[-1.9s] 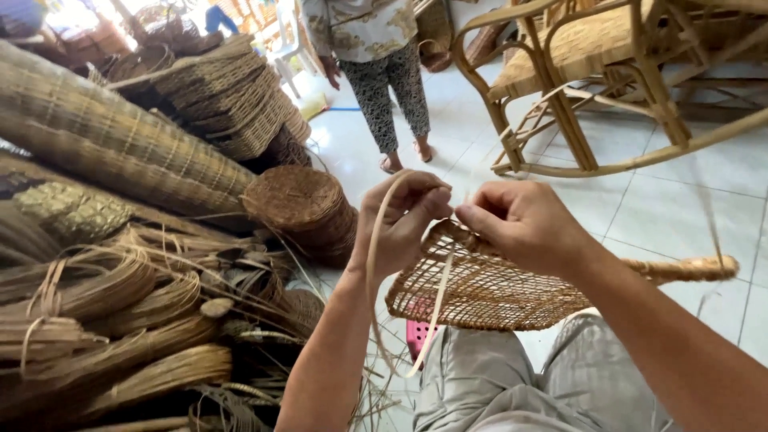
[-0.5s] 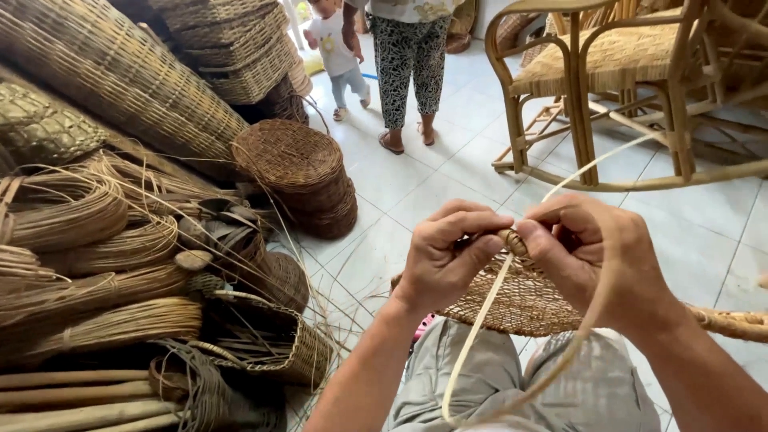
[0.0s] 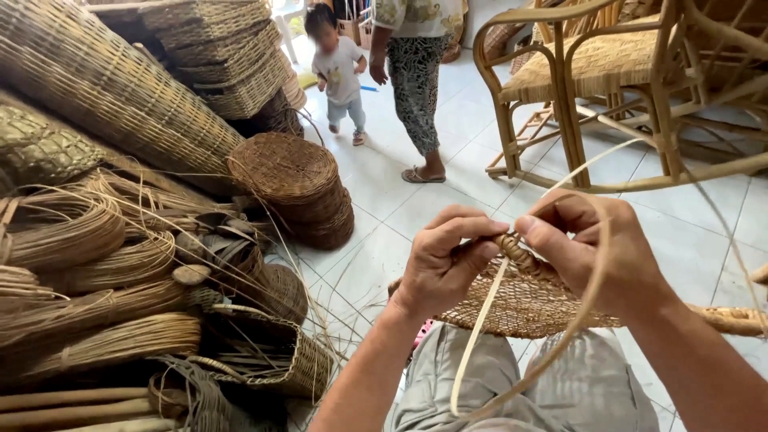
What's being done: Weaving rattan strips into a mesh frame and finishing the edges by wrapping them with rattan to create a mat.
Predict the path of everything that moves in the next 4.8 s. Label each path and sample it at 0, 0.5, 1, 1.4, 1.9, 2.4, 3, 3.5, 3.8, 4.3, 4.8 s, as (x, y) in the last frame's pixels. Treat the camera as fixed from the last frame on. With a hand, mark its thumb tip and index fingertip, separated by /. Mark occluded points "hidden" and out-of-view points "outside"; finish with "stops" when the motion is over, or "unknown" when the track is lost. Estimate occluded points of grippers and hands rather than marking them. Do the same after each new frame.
square woven rattan mesh mat: (522, 294) (523, 299) (543, 305) (547, 303) (560, 309) (545, 302) (547, 303) (548, 305) (548, 301) (541, 300) (549, 301)
thin tan rattan wrapping strip: (588, 300) (537, 301) (501, 302) (562, 180) (583, 167) (602, 155) (622, 163) (617, 205) (600, 209) (630, 206) (640, 229)
left hand: (493, 249)/(499, 230) (495, 243)/(511, 222) (503, 245)/(517, 232) (504, 247)/(517, 228) (522, 253)/(538, 240) (503, 245)/(521, 235) (509, 252)/(526, 240) (526, 278)/(535, 247) (525, 262)/(536, 244) (525, 262)/(537, 230) (537, 241)/(540, 230)
right hand: (520, 226)/(524, 244) (511, 231)/(514, 233) (552, 245)/(556, 258) (524, 201)/(524, 230) (562, 218)/(545, 244) (583, 182)/(586, 194) (566, 196)/(558, 214) (536, 227)/(529, 258) (540, 224)/(547, 263) (568, 210)/(561, 250) (567, 219)/(563, 241)

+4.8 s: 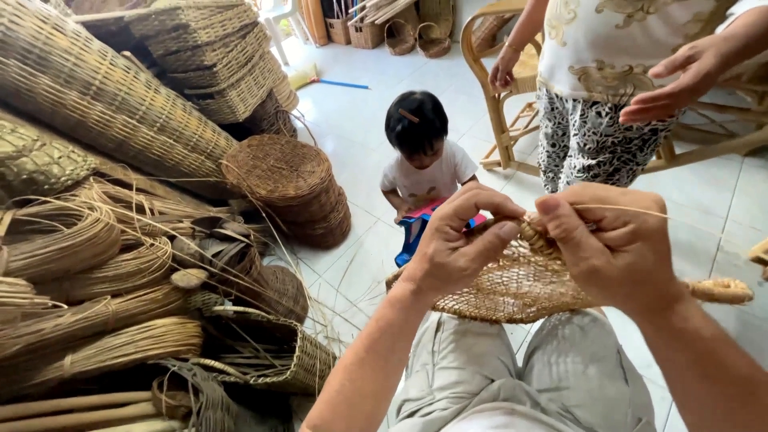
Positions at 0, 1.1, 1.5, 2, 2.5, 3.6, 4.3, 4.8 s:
square woven rattan mesh mat: (528, 283) (522, 285) (526, 284) (523, 285) (524, 271) (513, 278) (514, 263) (509, 274)
thin tan rattan wrapping strip: (612, 208) (651, 191) (662, 228) (662, 270) (479, 340) (536, 342) (485, 335) (420, 315)
left hand: (514, 225)/(518, 215) (506, 236)/(527, 221) (509, 239)/(532, 221) (500, 232)/(520, 216) (497, 228)/(518, 209) (508, 235)/(506, 200) (426, 221)/(429, 216) (383, 219)/(381, 212)
right hand: (542, 201)/(541, 224) (533, 205)/(534, 217) (542, 233)/(552, 238) (530, 207)/(532, 220) (468, 287)/(474, 273) (517, 232)/(508, 206) (630, 266)/(671, 231) (627, 262)/(601, 277)

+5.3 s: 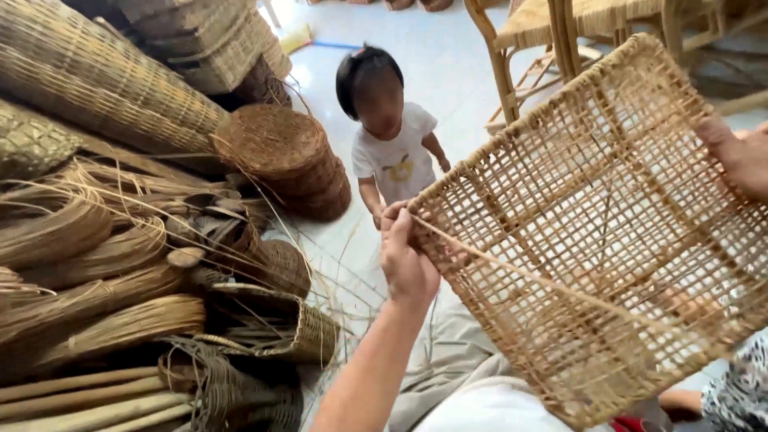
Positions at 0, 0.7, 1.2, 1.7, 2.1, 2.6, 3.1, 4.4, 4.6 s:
square woven rattan mesh mat: (600, 234) (563, 337) (575, 316) (561, 314) (551, 311) (550, 309) (558, 313) (589, 295) (592, 298)
thin tan rattan wrapping strip: (564, 288) (545, 285) (538, 304) (538, 307) (530, 305) (531, 310) (545, 349) (659, 358) (675, 353)
left hand: (402, 214)/(405, 208) (406, 313)/(404, 311) (425, 327)/(421, 320) (429, 339)/(423, 325) (423, 340)/(422, 329) (424, 338)/(423, 330) (428, 327)/(430, 329) (469, 349)/(461, 320) (478, 349)/(477, 343)
right hand: (700, 119)/(706, 167) (565, 254)/(578, 258) (470, 330)/(458, 281) (459, 319)/(469, 343) (470, 313)/(469, 337) (470, 321)/(476, 347) (481, 339)/(473, 349) (590, 362)/(572, 367) (588, 362)/(570, 367)

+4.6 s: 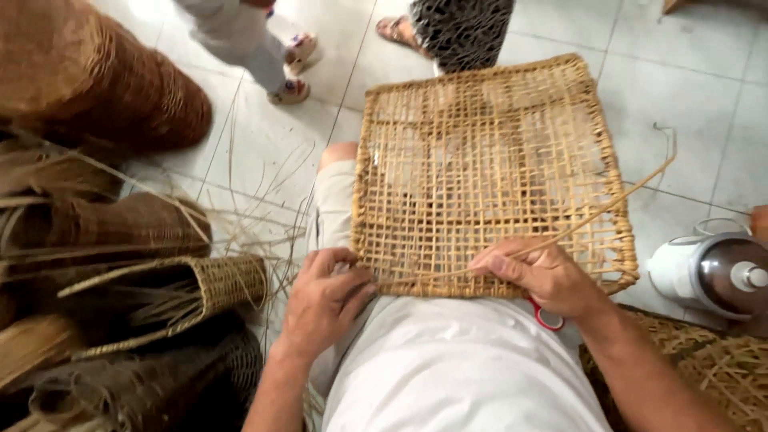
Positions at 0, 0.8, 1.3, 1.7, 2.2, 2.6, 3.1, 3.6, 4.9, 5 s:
square woven rattan mesh mat: (486, 182) (490, 182) (451, 167) (438, 168) (408, 184) (374, 176) (401, 168) stops
thin tan rattan wrapping strip: (576, 226) (522, 207) (471, 176) (431, 173) (390, 182) (370, 190) (368, 174) (297, 135) (373, 188) (376, 185)
left hand: (373, 287)/(371, 279) (388, 293)/(381, 290) (380, 307)/(378, 303) (384, 281)/(383, 282) (385, 277)/(376, 277) (380, 265)/(372, 267) (383, 237)/(379, 233) (229, 41)/(233, 52) (306, 246)/(321, 207) (311, 230)/(327, 195)
right hand: (490, 262)/(474, 271) (593, 202)/(623, 181) (541, 161)/(556, 132) (523, 145)/(533, 116) (488, 137)/(483, 102) (451, 189)/(445, 161) (383, 283)/(396, 285) (389, 282)/(418, 285) (386, 280)/(402, 293) (385, 277)/(401, 293)

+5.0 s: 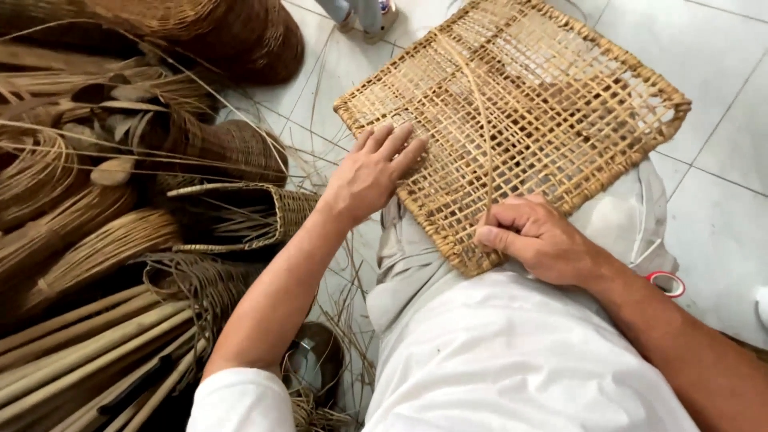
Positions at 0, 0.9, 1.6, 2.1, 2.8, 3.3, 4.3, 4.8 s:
square woven rattan mesh mat: (510, 126) (546, 137) (549, 143) (550, 141) (525, 145) (488, 164) (482, 137) (471, 138)
thin tan rattan wrapping strip: (486, 132) (527, 137) (521, 165) (548, 133) (567, 127) (533, 99) (477, 137) (473, 143)
left hand: (400, 173)/(424, 139) (524, 232)/(563, 191) (548, 189)/(538, 180) (600, 169)/(560, 151) (384, 128)/(372, 134) (365, 208)/(345, 191) (545, 192)/(539, 192) (531, 183)/(527, 188)
right hand: (475, 229)/(486, 248) (575, 237)/(594, 261) (579, 242)/(570, 247) (585, 263)/(578, 239) (583, 265)/(585, 276) (615, 253)/(609, 258) (620, 213)/(592, 203) (594, 227)/(581, 217)

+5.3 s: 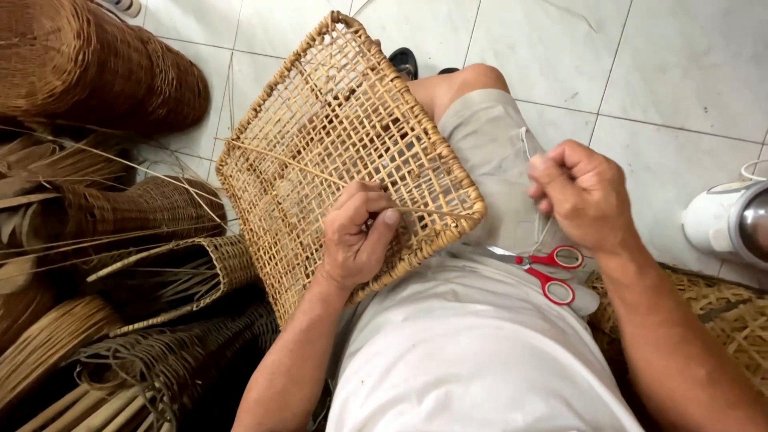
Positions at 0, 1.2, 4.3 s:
square woven rattan mesh mat: (342, 166) (333, 168) (357, 178)
left hand: (393, 211)/(396, 212) (423, 225)/(419, 227) (311, 166)/(302, 170)
right hand: (533, 165)/(529, 185) (491, 214)/(468, 201) (671, 247)/(656, 149)

